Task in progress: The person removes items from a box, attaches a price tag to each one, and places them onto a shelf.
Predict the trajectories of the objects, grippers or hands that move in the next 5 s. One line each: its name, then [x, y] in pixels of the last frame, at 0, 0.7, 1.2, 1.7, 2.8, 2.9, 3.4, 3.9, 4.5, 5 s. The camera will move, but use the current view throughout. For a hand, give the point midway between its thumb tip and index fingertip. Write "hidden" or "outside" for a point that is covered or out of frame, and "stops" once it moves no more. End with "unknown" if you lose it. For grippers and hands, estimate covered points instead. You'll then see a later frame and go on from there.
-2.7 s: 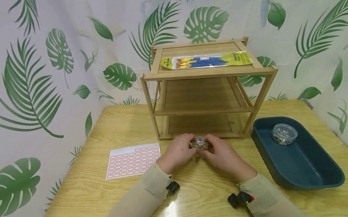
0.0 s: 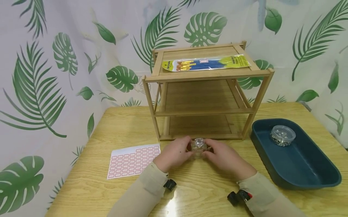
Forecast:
clear glass perfume bottle: [198, 147] [199, 149] [199, 149] [199, 149] [199, 149] [200, 149] [202, 139] [206, 114] [202, 96] [201, 95]
left hand: [197, 146] [178, 127] [157, 109] [161, 103] [161, 100] stops
right hand: [204, 146] [203, 146] [204, 145] [204, 145] [204, 146] [204, 146] [206, 137] [210, 113] [208, 94] [207, 92]

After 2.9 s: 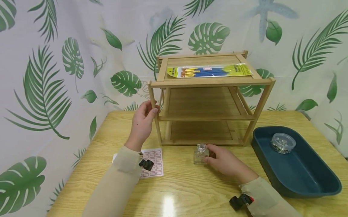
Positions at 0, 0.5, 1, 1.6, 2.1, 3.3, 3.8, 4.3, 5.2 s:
clear glass perfume bottle: [201, 154] [204, 144] [208, 120] [205, 102] stops
left hand: [164, 105] [164, 105] [164, 105] [164, 105] [164, 105] [164, 105] [164, 107] [164, 115] [200, 130]
right hand: [205, 151] [208, 143] [212, 119] [210, 100] [209, 98] [217, 104] [228, 112] [251, 122] [308, 139]

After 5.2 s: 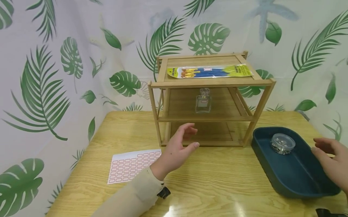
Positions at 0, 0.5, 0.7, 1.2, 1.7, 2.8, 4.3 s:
round clear box of thumbtacks: [282, 143] [282, 143] [282, 143] [282, 143] [282, 143] [287, 170] [270, 151]
left hand: [201, 131] [227, 140] [239, 143] [277, 147] [294, 146] [289, 166] [272, 146]
right hand: [307, 140] [310, 148] [308, 151] [308, 155] [308, 157] [308, 158] [310, 155]

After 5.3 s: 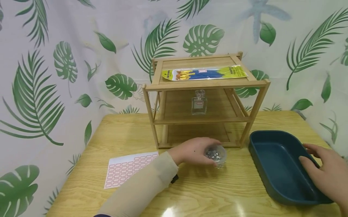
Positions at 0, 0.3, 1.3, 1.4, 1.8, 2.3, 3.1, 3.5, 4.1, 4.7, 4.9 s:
round clear box of thumbtacks: [216, 156] [207, 160] [201, 163] stops
left hand: [220, 150] [212, 154] [191, 153] [188, 152] [178, 152] [155, 153] [131, 155] [130, 159] [129, 161] [131, 165] [133, 164]
right hand: [297, 145] [293, 145] [262, 144] [254, 144] [221, 144] [188, 144] [161, 151] [160, 153] [160, 157] stops

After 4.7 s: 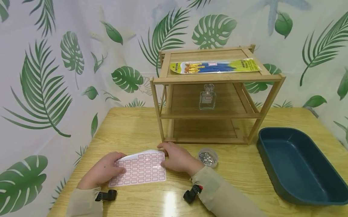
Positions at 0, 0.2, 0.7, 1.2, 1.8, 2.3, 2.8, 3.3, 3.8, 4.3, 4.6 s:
sheet of red-bordered price labels: [139, 168] [140, 169] [146, 168] [153, 163] [180, 161] [180, 168] [174, 170] [171, 169] [174, 169] [177, 169] [179, 169]
left hand: [137, 158] [138, 158] [145, 159] [152, 150] [180, 146] [186, 148] [188, 151] [190, 154] [189, 154] [187, 152] [185, 151]
right hand: [166, 152] [166, 153] [169, 151] [179, 147] [200, 140] [193, 146] [189, 150] [190, 150] [191, 151] [193, 152] [194, 151]

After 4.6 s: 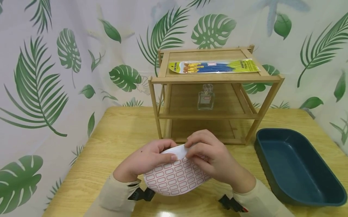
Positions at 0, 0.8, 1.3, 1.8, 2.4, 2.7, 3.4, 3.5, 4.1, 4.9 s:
sheet of red-bordered price labels: [177, 171] [179, 169] [173, 165] [142, 166] [138, 165] [137, 166] stops
small red-bordered price sticker: [188, 151] [193, 146] [196, 146] [202, 148] [207, 150] [211, 150] [213, 165] [212, 168] [207, 171] [205, 171]
left hand: [183, 151] [181, 153] [172, 150] [149, 147] [144, 148] [144, 149] [179, 149] [185, 150] [206, 154] [209, 154]
right hand: [192, 152] [197, 140] [201, 140] [205, 140] [212, 143] [214, 144] [216, 158] [215, 161] [215, 165] [214, 165]

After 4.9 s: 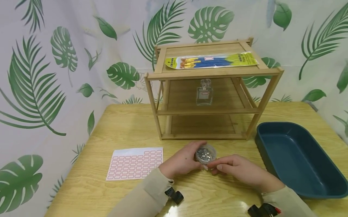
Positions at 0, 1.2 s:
right hand: [214, 161] [207, 149]

